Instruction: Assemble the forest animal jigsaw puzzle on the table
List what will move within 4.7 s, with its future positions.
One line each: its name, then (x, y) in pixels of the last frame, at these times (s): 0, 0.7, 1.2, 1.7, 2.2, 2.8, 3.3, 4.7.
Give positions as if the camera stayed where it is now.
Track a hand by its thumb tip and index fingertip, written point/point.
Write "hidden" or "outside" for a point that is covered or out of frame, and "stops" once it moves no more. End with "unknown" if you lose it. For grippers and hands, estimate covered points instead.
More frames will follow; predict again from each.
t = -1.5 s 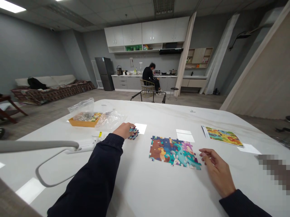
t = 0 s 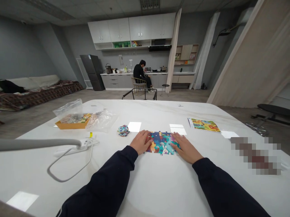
colorful rabbit jigsaw puzzle pieces: (162, 143) (161, 153) (161, 153) (161, 154) (161, 154) (163, 155) (163, 155) (164, 153)
left hand: (151, 140)/(152, 133) (146, 145)/(147, 138) (146, 145)/(149, 139) (147, 145)/(146, 143) (146, 145)/(147, 144) (153, 147)/(154, 143) (158, 146)/(156, 141) (165, 145)/(160, 141)
right hand: (171, 144)/(170, 134) (171, 146)/(171, 139) (171, 145)/(174, 145) (170, 144)/(171, 146) (171, 143)/(172, 146) (170, 146)/(172, 146) (169, 146)/(171, 146) (170, 149)/(169, 146)

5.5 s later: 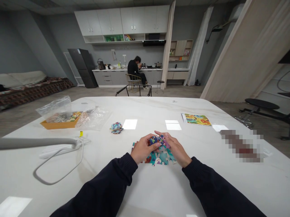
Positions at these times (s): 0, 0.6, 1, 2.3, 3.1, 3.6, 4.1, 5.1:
colorful rabbit jigsaw puzzle pieces: (157, 148) (157, 149) (157, 147) (152, 146) (142, 144) (149, 148) (148, 144) (142, 140)
left hand: (162, 143)/(160, 139) (159, 141)/(156, 139) (162, 145)/(159, 142) (157, 140)/(156, 136) (144, 131)/(143, 126) (152, 143)/(152, 138) (152, 141)/(151, 133) (145, 134)/(144, 128)
right hand: (166, 132)/(156, 131) (175, 157)/(173, 147) (168, 146)/(171, 140) (162, 149)/(166, 143) (152, 159)/(152, 143) (158, 147)/(163, 141) (156, 151)/(157, 146) (148, 150)/(151, 135)

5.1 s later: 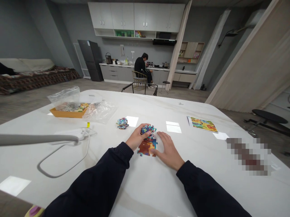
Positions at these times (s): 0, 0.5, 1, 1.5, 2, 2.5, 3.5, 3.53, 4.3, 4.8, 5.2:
colorful rabbit jigsaw puzzle pieces: (148, 138) (152, 143) (149, 138) (154, 140) (153, 136) (152, 139) (150, 136) (150, 136) (165, 136) (179, 126) (179, 126)
left hand: (153, 132)/(150, 127) (157, 142)/(157, 135) (152, 132)/(148, 124) (157, 140)/(156, 135) (156, 137)/(155, 131) (156, 138)/(155, 135) (154, 134)/(153, 129) (154, 134)/(154, 129) (159, 130)/(158, 124) (157, 132)/(156, 125) (145, 129)/(145, 122)
right hand: (153, 149)/(156, 135) (161, 147)/(163, 141) (157, 159)/(158, 146) (163, 145)/(166, 142) (159, 143)/(160, 137) (158, 148)/(160, 142) (154, 144)/(157, 139) (155, 143)/(158, 139) (164, 132)/(168, 131) (179, 124)/(180, 127) (183, 122)/(184, 121)

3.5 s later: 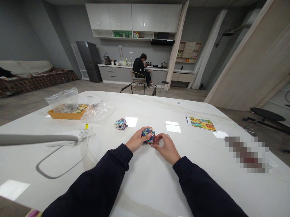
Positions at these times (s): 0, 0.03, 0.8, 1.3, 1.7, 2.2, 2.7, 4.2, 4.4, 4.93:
colorful rabbit jigsaw puzzle pieces: (149, 136) (149, 136) (164, 136) (178, 125) stops
puzzle piece with blue leaves: hidden hidden hidden hidden hidden (121, 122) (121, 122) (155, 173) stops
left hand: (152, 134)/(152, 129) (153, 134)/(153, 129) (158, 129)/(157, 124) (156, 131)/(155, 125) (143, 129)/(144, 122) (121, 124)/(121, 121) (121, 123)/(119, 117) (123, 125)/(123, 121) (122, 125)/(123, 122) (122, 125)/(121, 120)
right hand: (153, 144)/(156, 139) (154, 143)/(157, 139) (163, 132)/(167, 131) (177, 123)/(179, 126) (182, 122)/(183, 121) (174, 140)/(170, 139) (171, 139)/(169, 141) (156, 179)/(163, 169) (156, 167)/(163, 168) (156, 161)/(160, 163)

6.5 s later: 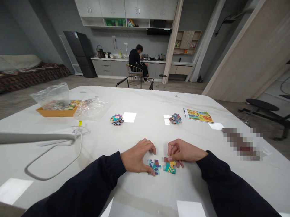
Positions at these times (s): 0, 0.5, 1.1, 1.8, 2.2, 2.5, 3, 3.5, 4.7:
purple and teal puzzle piece: (117, 118) (117, 118) (117, 118) (117, 118) (116, 117) (152, 137) (169, 167) (177, 167) (177, 169)
left hand: (157, 180)/(155, 156) (157, 178)/(157, 163) (157, 178)/(157, 163) (115, 120)/(114, 118) (116, 120)/(114, 116) (148, 141)/(145, 136) (165, 174)/(163, 166) (165, 183)/(163, 168) (164, 180)/(164, 168)
right hand: (166, 163)/(169, 156) (159, 167)/(164, 161) (159, 165)/(164, 159) (159, 148)/(164, 152) (159, 147)/(164, 151) (161, 139)/(161, 140) (171, 166)/(171, 157) (174, 171)/(174, 160) (172, 170)/(174, 160)

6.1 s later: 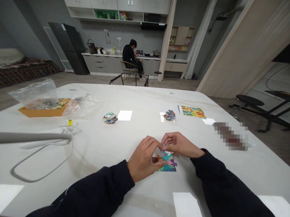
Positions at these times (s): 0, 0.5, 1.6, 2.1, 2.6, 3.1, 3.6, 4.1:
puzzle piece with yellow leaves: (160, 165) (161, 168) (154, 163) stops
teal puzzle piece with white flower: (167, 156) (182, 164) (176, 164) stops
white and turquoise puzzle piece: (110, 116) (110, 116) (110, 116) (110, 116) (109, 115) (150, 137) (182, 156) (190, 164)
left hand: (168, 164)/(163, 153) (166, 185)/(170, 174) (160, 174)/(166, 164) (111, 121)/(107, 114) (111, 119)/(106, 113) (146, 143)/(144, 133) (153, 175)/(158, 162) (151, 169)/(160, 165)
right hand: (160, 150)/(161, 147) (179, 163)/(178, 159) (173, 163)/(174, 153) (177, 133)/(182, 139) (178, 133)/(182, 139) (166, 136)/(163, 135) (179, 153)/(182, 151) (184, 162)/(191, 162)

